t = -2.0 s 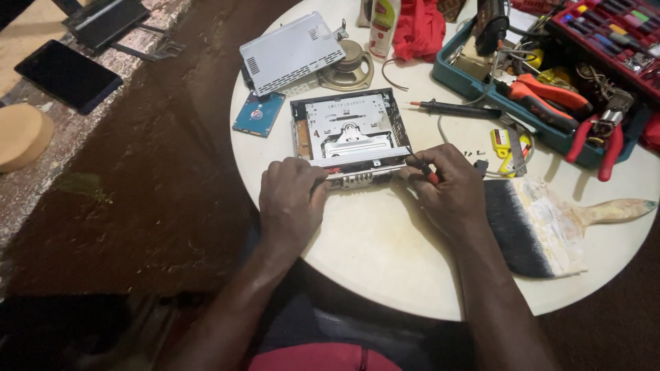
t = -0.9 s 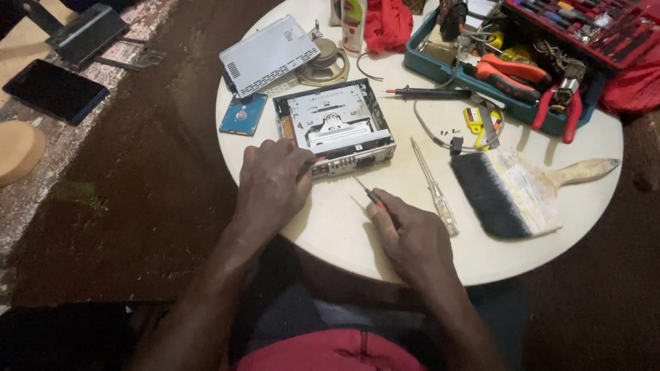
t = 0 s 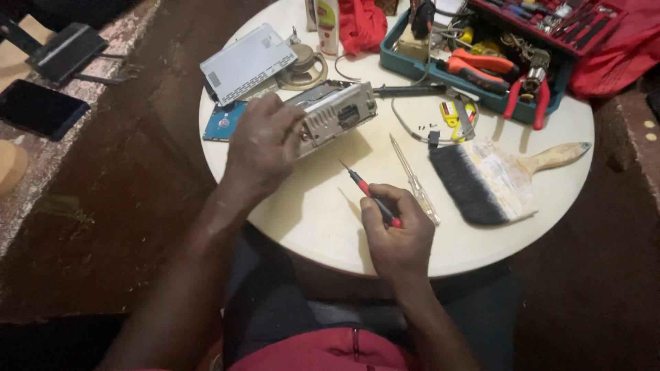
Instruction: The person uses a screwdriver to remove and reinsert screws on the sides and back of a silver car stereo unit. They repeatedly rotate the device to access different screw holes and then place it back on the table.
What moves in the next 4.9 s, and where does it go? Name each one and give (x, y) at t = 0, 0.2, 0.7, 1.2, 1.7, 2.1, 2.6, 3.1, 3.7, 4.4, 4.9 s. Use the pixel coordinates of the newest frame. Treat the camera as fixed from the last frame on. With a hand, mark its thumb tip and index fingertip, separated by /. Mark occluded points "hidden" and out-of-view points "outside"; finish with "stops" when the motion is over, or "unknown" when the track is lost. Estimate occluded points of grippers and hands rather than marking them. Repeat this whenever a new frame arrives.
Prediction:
silver car stereo unit: (325, 115) (311, 112) (307, 109) (304, 112) (305, 120) (306, 121) (312, 120) (314, 120) stops
small red and black screwdriver: (369, 193) (373, 191) (369, 186) (372, 191) (373, 196) (368, 212) (365, 169) (360, 162) (359, 164) (362, 163) (362, 159)
left hand: (300, 126)/(305, 118) (278, 114)/(286, 110) (269, 109)/(280, 109) (267, 114)/(277, 109) (271, 125)/(281, 117) (276, 130)/(282, 123) (277, 131)/(286, 127) (278, 132)/(288, 130) (281, 130)/(291, 128) (284, 132)/(292, 129) (285, 134)/(294, 132)
right hand: (370, 200)/(372, 188) (375, 194)/(376, 182) (373, 189)/(373, 176) (372, 194)/(373, 183) (371, 198)/(372, 190) (367, 202)/(362, 210) (361, 170)/(367, 160) (355, 163)/(358, 153) (355, 164)/(357, 154) (357, 164)/(359, 153) (364, 158)/(359, 157)

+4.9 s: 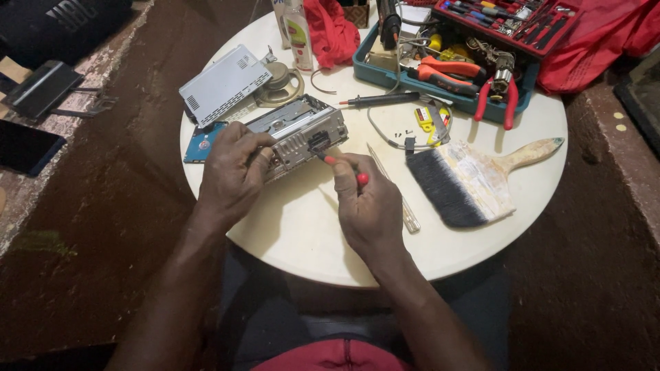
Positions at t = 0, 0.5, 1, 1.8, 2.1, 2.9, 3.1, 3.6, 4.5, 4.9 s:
silver car stereo unit: (297, 132) (299, 131) (299, 131) (296, 131) (296, 131) (293, 125) (287, 124) (266, 122) (258, 121) (258, 115)
small red and black screwdriver: (340, 167) (344, 168) (343, 167) (345, 180) (343, 180) (355, 173) (365, 165) (358, 167) (353, 172) (342, 145)
left hand: (266, 148)/(274, 145) (268, 149)/(277, 147) (273, 151)/(281, 149) (292, 172)/(299, 166) (292, 175)/(298, 169) (308, 162)/(305, 160) (282, 132)/(273, 131) (251, 117)/(259, 115) stops
right hand: (340, 166)/(338, 165) (342, 161)/(331, 162) (343, 173)/(340, 162) (348, 186)/(344, 175) (341, 188)/(345, 179) (351, 181)/(356, 175) (362, 173)/(365, 169) (355, 174)/(358, 175) (351, 180)/(353, 181) (317, 159)/(339, 154)

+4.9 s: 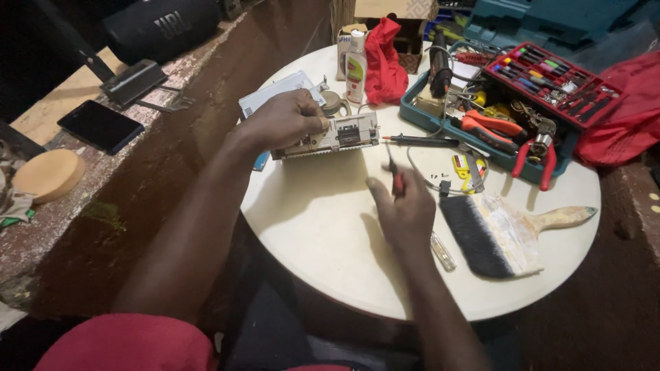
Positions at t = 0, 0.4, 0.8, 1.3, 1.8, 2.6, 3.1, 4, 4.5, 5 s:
silver car stereo unit: (325, 135) (333, 136) (338, 136) (342, 138) (339, 141) (335, 147) (334, 150) (335, 149) (333, 152) (329, 151)
small red and black screwdriver: (395, 174) (380, 139) (383, 142) (385, 145) (385, 149) (382, 201) (373, 197) (375, 196) (332, 196) (324, 187)
left hand: (322, 131)/(323, 131) (332, 128)/(330, 130) (342, 154)/(335, 121) (345, 152)/(345, 119) (338, 160)/(339, 129) (349, 185)/(346, 177) (353, 187)/(351, 181) (344, 175)/(349, 177) (295, 185)/(306, 179) (297, 189)/(302, 188)
right hand: (370, 182)/(391, 182) (352, 160)/(373, 109) (355, 160)/(373, 113) (352, 162)/(375, 120) (355, 167)/(372, 121) (383, 208)/(380, 204) (381, 204)/(377, 196) (381, 204)/(377, 197) (332, 202)/(324, 185) (321, 196)/(313, 182)

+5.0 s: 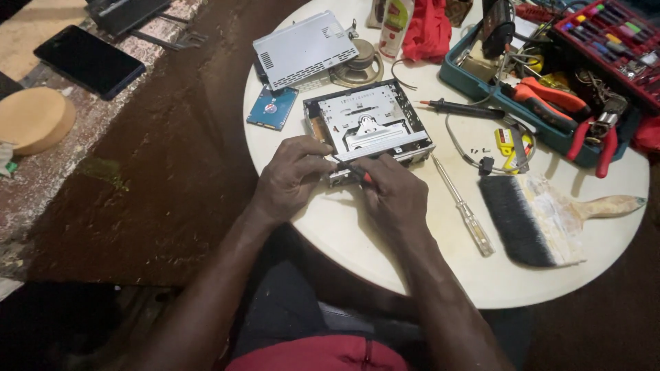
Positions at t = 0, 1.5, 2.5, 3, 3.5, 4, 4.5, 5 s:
silver car stereo unit: (368, 129) (371, 144) (381, 165) (392, 153) (394, 159) stops
small red and black screwdriver: (361, 173) (446, 173) (455, 199) (465, 216) (462, 222) stops
left hand: (327, 171)/(333, 170) (340, 223)/(343, 197) (330, 194)/(313, 210) (332, 191)/(335, 161) (331, 199)/(326, 166) stops
right hand: (355, 182)/(349, 166) (437, 176)/(427, 165) (440, 198)/(441, 185) (442, 210)/(439, 194) (441, 221)/(459, 195) stops

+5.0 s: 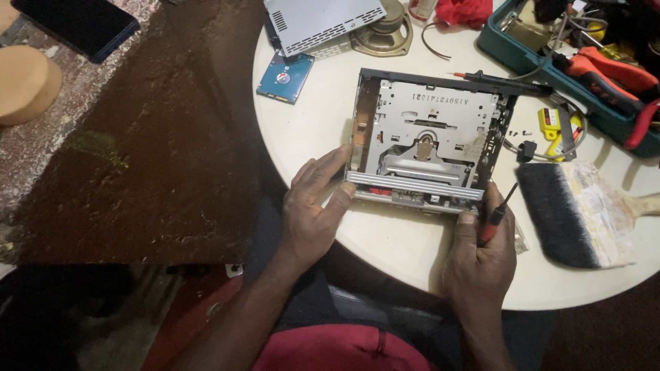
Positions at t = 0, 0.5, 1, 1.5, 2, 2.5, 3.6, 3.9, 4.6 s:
silver car stereo unit: (428, 141) (427, 141) (428, 140) (428, 139) (429, 135) (426, 135) (404, 144) stops
left hand: (349, 187)/(346, 150) (349, 187)/(346, 150) (349, 187)/(346, 149) (349, 186)/(348, 148) (350, 183)/(348, 146) (352, 189)/(347, 151) (338, 205)/(345, 165) (340, 202)/(344, 166) (341, 200)/(346, 170)

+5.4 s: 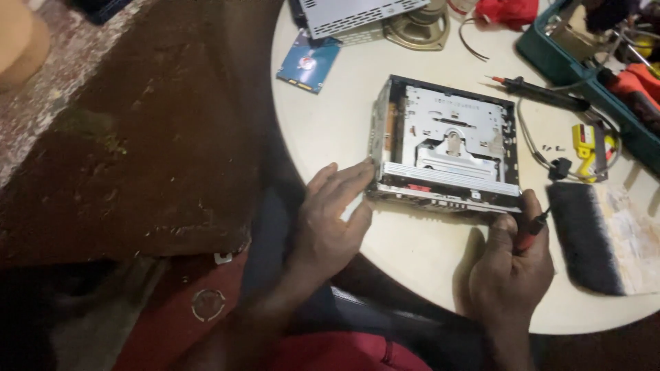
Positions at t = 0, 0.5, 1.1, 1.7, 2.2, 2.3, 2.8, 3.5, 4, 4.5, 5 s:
silver car stereo unit: (447, 146) (465, 145) (489, 153) (489, 148) (484, 162) (484, 166) (479, 164) (473, 152) (477, 167) (473, 157) (483, 157)
small red and black screwdriver: (534, 228) (553, 228) (583, 242) (595, 233) (573, 249) (576, 250) (574, 251) (574, 242) (586, 254) (584, 245) (594, 259)
left hand: (365, 201)/(373, 170) (380, 198)/(393, 168) (407, 205)/(416, 184) (404, 202)/(419, 190) (397, 212)/(419, 205) (403, 216)/(417, 211) (398, 215)/(413, 213) (378, 208)/(404, 198) (398, 216)/(406, 211) (381, 212)/(401, 198) (398, 205)/(404, 169)
right hand: (507, 221)/(528, 195) (527, 220)/(525, 199) (544, 231)/(530, 212) (558, 220)/(541, 215) (534, 238)/(530, 234) (531, 240)/(534, 240) (529, 243)/(528, 230) (537, 231)/(532, 212) (533, 231)/(536, 253) (544, 232)/(542, 221) (548, 240)/(558, 208)

